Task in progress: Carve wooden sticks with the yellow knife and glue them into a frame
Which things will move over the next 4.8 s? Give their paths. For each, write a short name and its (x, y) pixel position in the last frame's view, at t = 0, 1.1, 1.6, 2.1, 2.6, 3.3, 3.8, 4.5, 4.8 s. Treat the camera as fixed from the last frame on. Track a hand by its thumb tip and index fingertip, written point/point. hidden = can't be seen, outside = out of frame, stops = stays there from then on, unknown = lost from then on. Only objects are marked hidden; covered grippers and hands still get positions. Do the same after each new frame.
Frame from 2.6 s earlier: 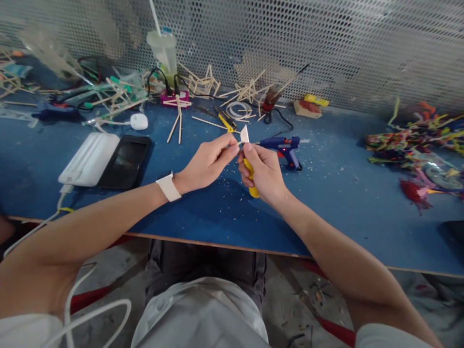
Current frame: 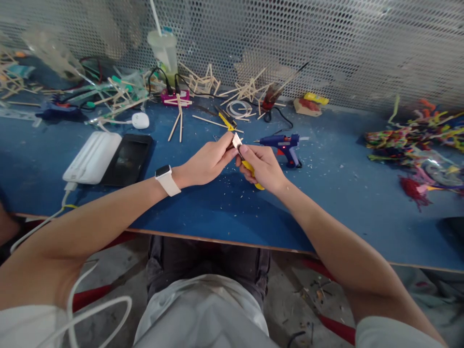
left hand: (242, 150)/(229, 154) (236, 151)/(238, 152) (239, 151)/(235, 152) (240, 149)/(238, 147) (242, 146)/(235, 152) (244, 148)/(242, 152) (245, 150)/(241, 149) (237, 142)/(232, 152) (232, 141)/(232, 149)
right hand: (240, 141)/(239, 165) (241, 142)/(239, 166) (241, 141)/(241, 167) (243, 139)/(241, 165) (248, 133)/(243, 161) (243, 143)/(241, 169) (244, 139)/(243, 167) (241, 144)/(241, 167) (236, 150)/(240, 169)

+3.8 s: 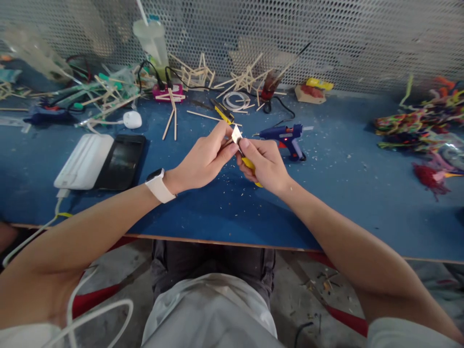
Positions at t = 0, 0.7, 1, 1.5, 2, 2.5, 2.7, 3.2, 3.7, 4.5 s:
yellow utility knife: (246, 159) (241, 157) (237, 156) (236, 156) (241, 159) (244, 162) (247, 159) (246, 161) (248, 158) (244, 161)
left hand: (241, 145)/(238, 144) (233, 137)/(229, 148) (228, 135)/(229, 145) (233, 140)/(227, 147) (241, 148)/(228, 152) (240, 146)/(224, 152) (241, 143)/(225, 153) (242, 148)/(228, 153) (241, 140)/(228, 153) (236, 142)/(231, 151)
right hand: (240, 133)/(241, 163) (237, 138)/(239, 164) (232, 145)/(238, 166) (230, 144)/(236, 164) (236, 141)/(238, 163) (240, 135)/(239, 164) (242, 131)/(240, 162) (237, 135)/(240, 166) (244, 128)/(241, 161) (235, 138)/(237, 166)

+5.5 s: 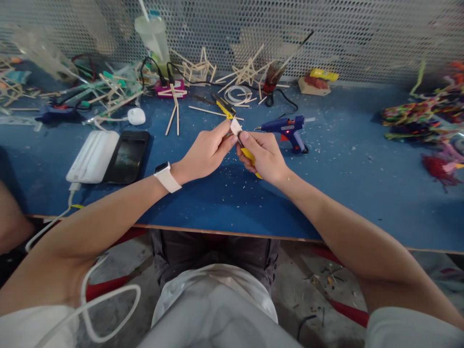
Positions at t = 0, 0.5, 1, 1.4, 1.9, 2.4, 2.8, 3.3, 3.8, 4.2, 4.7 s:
yellow utility knife: (246, 152) (248, 148) (244, 152) (244, 153) (246, 151) (255, 142) (243, 151) (246, 152) stops
right hand: (241, 126)/(240, 155) (243, 120)/(243, 149) (239, 128)/(238, 156) (236, 130)/(239, 157) (239, 125)/(243, 153) (255, 109)/(249, 144) (239, 128)/(242, 157) (240, 124)/(240, 157) (244, 120)/(242, 155) (239, 124)/(240, 157) (238, 119)/(240, 155)

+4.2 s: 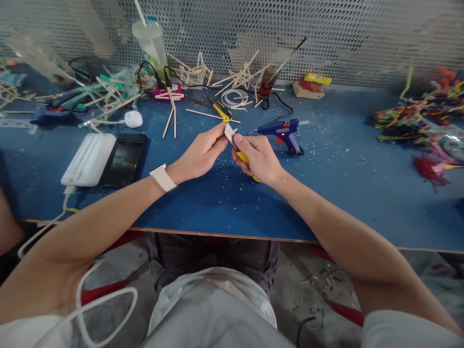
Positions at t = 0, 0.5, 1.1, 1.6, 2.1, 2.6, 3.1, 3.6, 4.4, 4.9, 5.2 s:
right hand: (234, 127)/(236, 160) (234, 123)/(237, 158) (236, 122)/(238, 155) (232, 127)/(235, 159) (230, 129)/(235, 159) (231, 128)/(235, 158) (234, 124)/(237, 156) (232, 130)/(235, 161) (230, 126)/(236, 158) (234, 123)/(238, 155) (243, 117)/(243, 151)

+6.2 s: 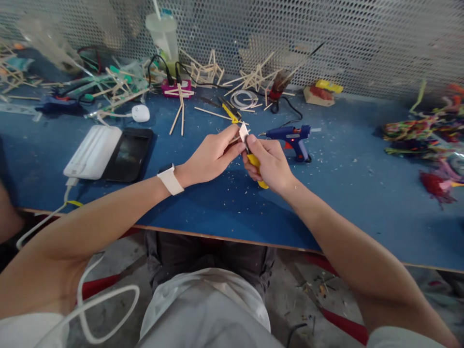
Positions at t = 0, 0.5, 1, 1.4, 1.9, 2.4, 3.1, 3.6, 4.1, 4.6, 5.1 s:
thin wooden stick: (233, 141) (230, 131) (232, 138) (232, 141) (234, 137) (238, 130) (236, 141) (234, 141) (237, 139) (233, 142) (233, 140)
left hand: (254, 148)/(236, 149) (247, 134)/(233, 146) (245, 138)/(233, 150) (251, 145)/(236, 151) (253, 137)/(236, 150) (240, 130)/(244, 142) (241, 144)/(235, 149) (245, 144)/(236, 148) (250, 141)/(234, 151) (252, 146)/(234, 150) (251, 140)/(233, 152)
right hand: (248, 127)/(246, 160) (253, 122)/(251, 154) (247, 131)/(244, 163) (246, 128)/(247, 161) (254, 118)/(247, 155) (257, 122)/(250, 158) (243, 132)/(245, 163) (245, 130)/(245, 162) (248, 125)/(247, 159) (244, 131)/(246, 163) (244, 134)/(246, 160)

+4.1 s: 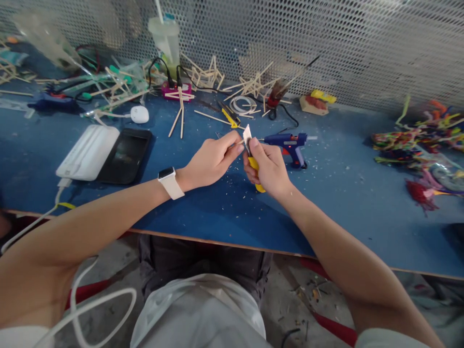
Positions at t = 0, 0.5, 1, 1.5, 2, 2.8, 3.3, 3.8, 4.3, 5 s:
right hand: (250, 132)/(247, 165) (245, 137)/(245, 168) (245, 140)/(246, 166) (242, 142)/(246, 168) (240, 144)/(247, 169) (246, 138)/(247, 167) (247, 137)/(247, 167) (260, 125)/(255, 157) (244, 140)/(246, 170) (253, 131)/(250, 164)

